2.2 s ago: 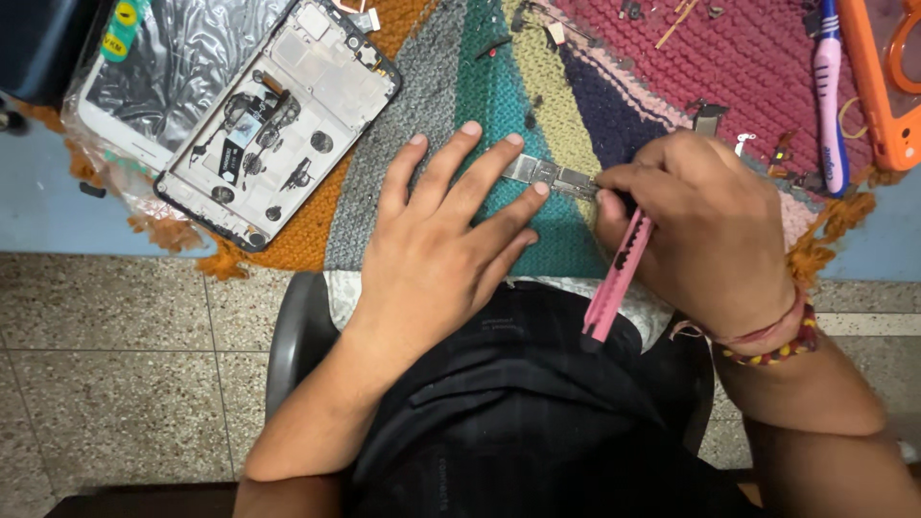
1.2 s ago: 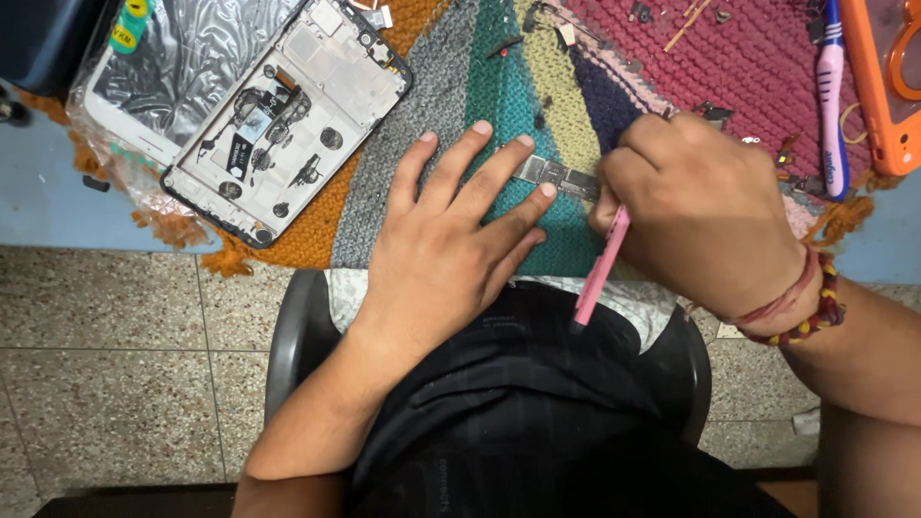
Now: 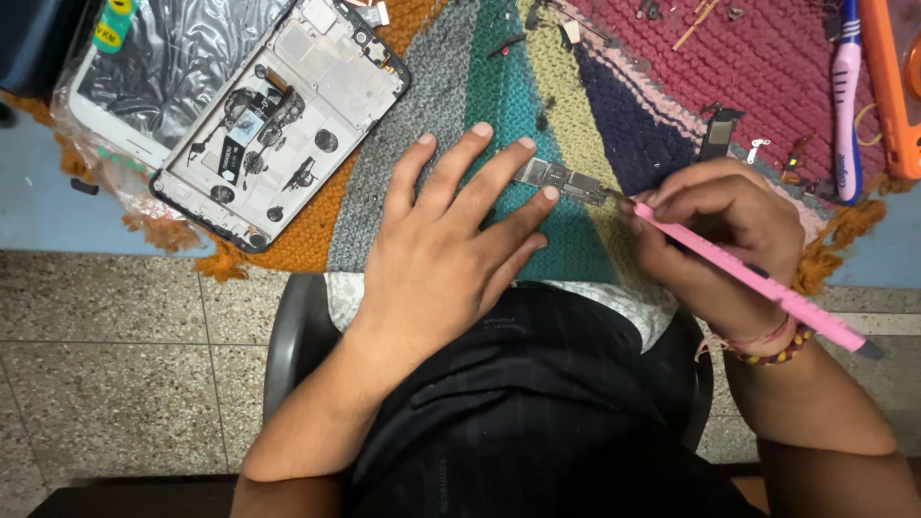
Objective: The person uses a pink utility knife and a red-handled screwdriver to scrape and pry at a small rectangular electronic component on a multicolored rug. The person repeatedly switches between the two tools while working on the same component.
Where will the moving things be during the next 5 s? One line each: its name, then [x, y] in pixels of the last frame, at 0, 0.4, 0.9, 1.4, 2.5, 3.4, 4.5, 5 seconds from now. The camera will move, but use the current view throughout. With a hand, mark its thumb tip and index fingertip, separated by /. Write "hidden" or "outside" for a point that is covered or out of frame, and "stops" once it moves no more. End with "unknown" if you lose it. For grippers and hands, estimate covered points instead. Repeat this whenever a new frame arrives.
pink utility knife: [748, 276] [731, 294] [764, 286] [838, 193] [773, 75] [778, 82] [605, 193] [574, 202]
left hand: [540, 244]/[550, 199] [540, 247]/[550, 201] [535, 241]/[546, 208] [527, 217]/[529, 167] [530, 204]/[527, 169] [529, 200]/[525, 170] [515, 216]/[526, 174] [506, 216]/[527, 174]
right hand: [636, 220]/[668, 218] [629, 237]/[652, 225] [669, 201]/[677, 198] [759, 187]/[768, 195] [663, 143]/[706, 94] [657, 146]/[710, 93] [620, 205]/[627, 172] [599, 216]/[646, 190]

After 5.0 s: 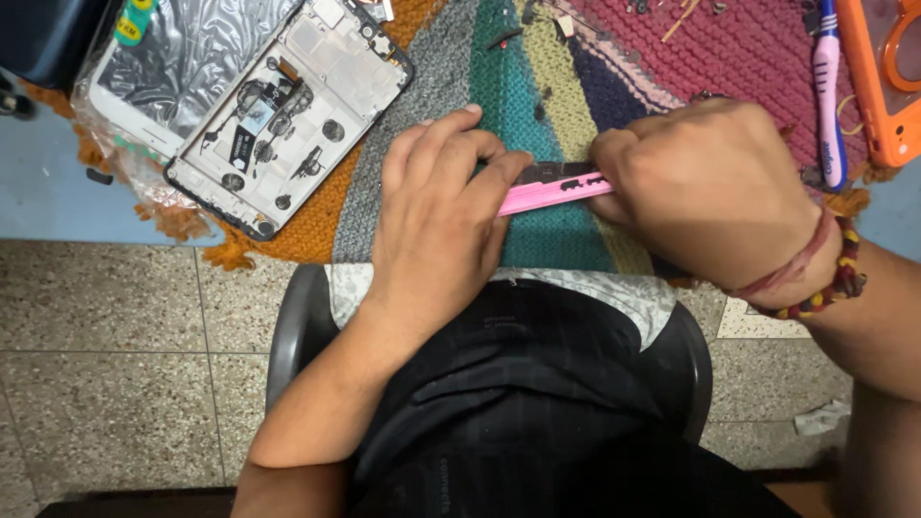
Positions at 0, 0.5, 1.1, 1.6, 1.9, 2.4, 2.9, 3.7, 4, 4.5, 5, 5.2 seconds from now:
pink utility knife: [568, 189] [598, 201] [768, 239] [701, 272] [703, 269] [728, 264] [614, 251] [631, 256] [700, 260] [803, 268] [788, 252] [723, 249]
left hand: [505, 199]/[525, 157] [524, 193]/[526, 160] stops
right hand: [592, 201]/[634, 174] [596, 197]/[628, 173] [672, 198]/[686, 184] [617, 224]/[632, 215] [618, 224]/[632, 211] [657, 180]/[655, 177] [596, 172]/[609, 166] [612, 181]/[622, 171] [666, 166]/[676, 181] [704, 157]/[693, 169] [685, 180]/[713, 165] [637, 197]/[666, 189]

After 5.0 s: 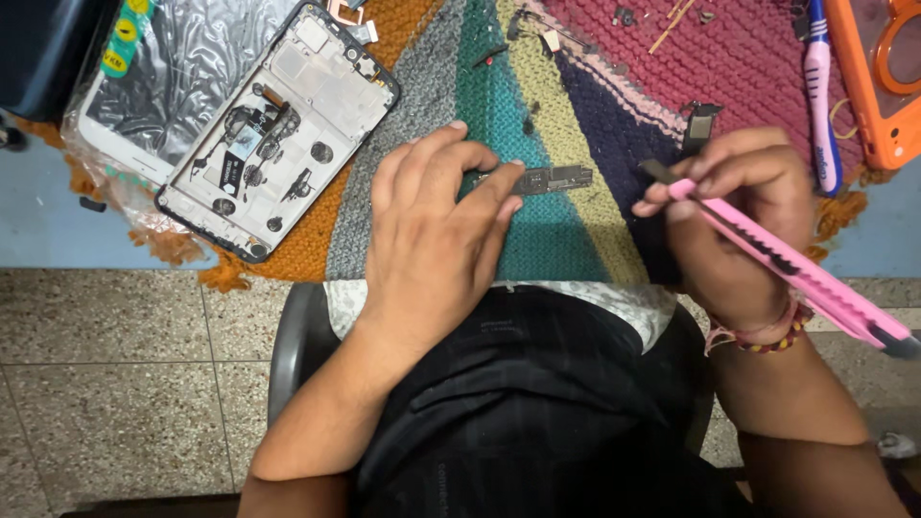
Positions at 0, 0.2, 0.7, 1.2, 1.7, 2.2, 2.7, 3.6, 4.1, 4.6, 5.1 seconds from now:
pink utility knife: [786, 262] [720, 258] [765, 236] [779, 77] [749, 94] [734, 91] [729, 80] stops
small rectangular phone logic board: [537, 181] [537, 180] [538, 184] [535, 192] [544, 206] [542, 199] [537, 184] [539, 178] stops
red-handled screwdriver: hidden hidden hidden outside outside hidden hidden [728, 225] [718, 228] stops
left hand: [516, 204]/[518, 168] [516, 205]/[518, 169] [517, 213]/[517, 171] [500, 294]/[495, 219] [491, 302]/[503, 231] [480, 253]/[498, 215] [589, 319]/[573, 218] [552, 255]/[570, 198] stops
right hand: [677, 192]/[705, 176] [630, 208]/[658, 201] [695, 196]/[692, 181] [751, 147]/[779, 112] [736, 137]/[774, 96] outside outside [636, 222]/[668, 215] [630, 222]/[661, 219] stops

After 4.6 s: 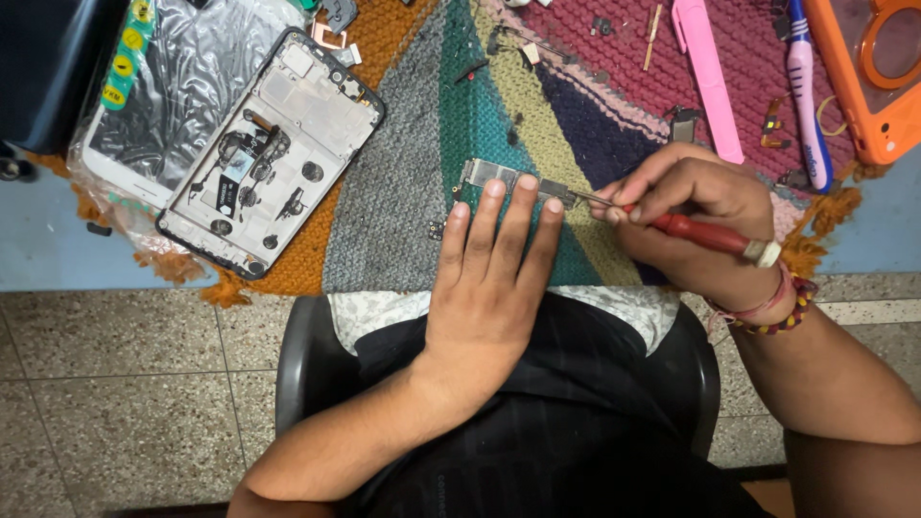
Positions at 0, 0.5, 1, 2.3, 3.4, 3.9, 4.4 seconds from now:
red-handled screwdriver: [684, 227] [686, 224] [687, 225] [686, 237] [690, 236] [717, 228] [713, 230]
left hand: [531, 263]/[548, 201] [533, 261]/[549, 202] [533, 263]/[549, 201] [532, 259]/[548, 199] [562, 294]/[553, 207] [473, 260]/[458, 189] [471, 276]/[472, 245]
right hand: [611, 222]/[639, 216] [611, 220]/[639, 216] [611, 221]/[640, 217] [612, 229]/[645, 229] [620, 226]/[646, 224] [638, 210]/[662, 194] [641, 214]/[665, 198]

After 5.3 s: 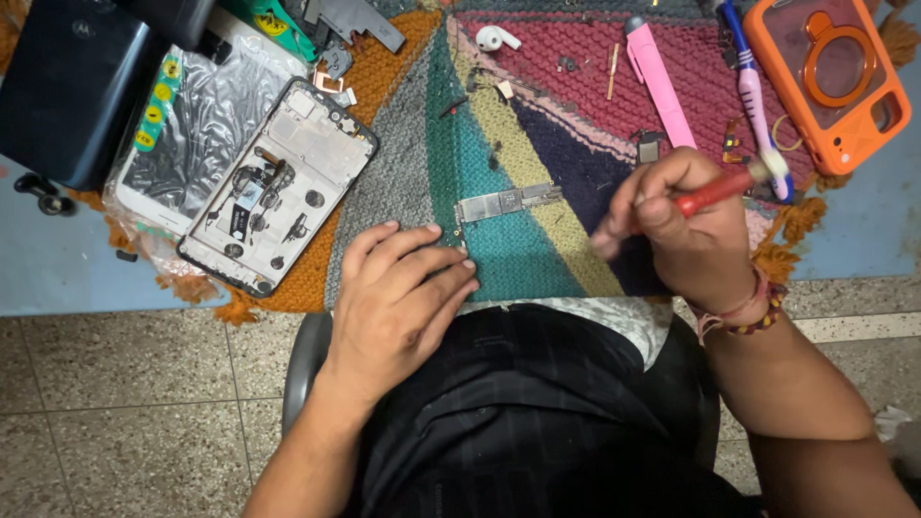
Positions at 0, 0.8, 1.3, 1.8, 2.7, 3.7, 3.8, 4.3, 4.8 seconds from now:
pink utility knife: [661, 98] [661, 98] [778, 152] [595, 299] [601, 252] [597, 273] [596, 273] [610, 249] [613, 216]
red-handled screwdriver: [701, 197] [583, 98] stops
left hand: [469, 290]/[469, 272] [471, 289]/[465, 272] [473, 287]/[461, 258] [476, 286]/[464, 263] [498, 302]/[498, 280] [504, 294]/[497, 265] stops
right hand: [645, 203]/[641, 200] [671, 148]/[703, 116] [729, 162]/[753, 141] [538, 285]/[558, 266] [539, 239]/[557, 229] [538, 254]/[552, 247] [538, 251]/[550, 246] [547, 237]/[565, 236] [556, 219]/[564, 210]

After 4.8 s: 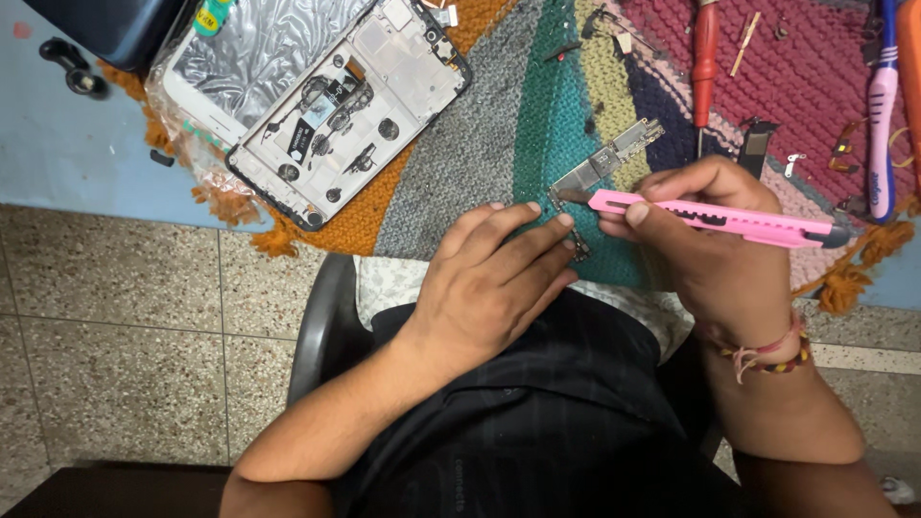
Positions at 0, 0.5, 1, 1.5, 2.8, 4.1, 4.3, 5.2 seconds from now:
pink utility knife: [708, 217] [711, 207] [707, 201] [661, 299] [627, 300] [632, 299] [627, 295] [727, 278]
right hand: [639, 208]/[653, 200] [648, 200]/[652, 191] [650, 195]/[652, 187] [607, 269]/[628, 264] [575, 270]/[594, 263] [582, 275]/[599, 263] [582, 272]/[598, 260] [661, 242]/[684, 231]

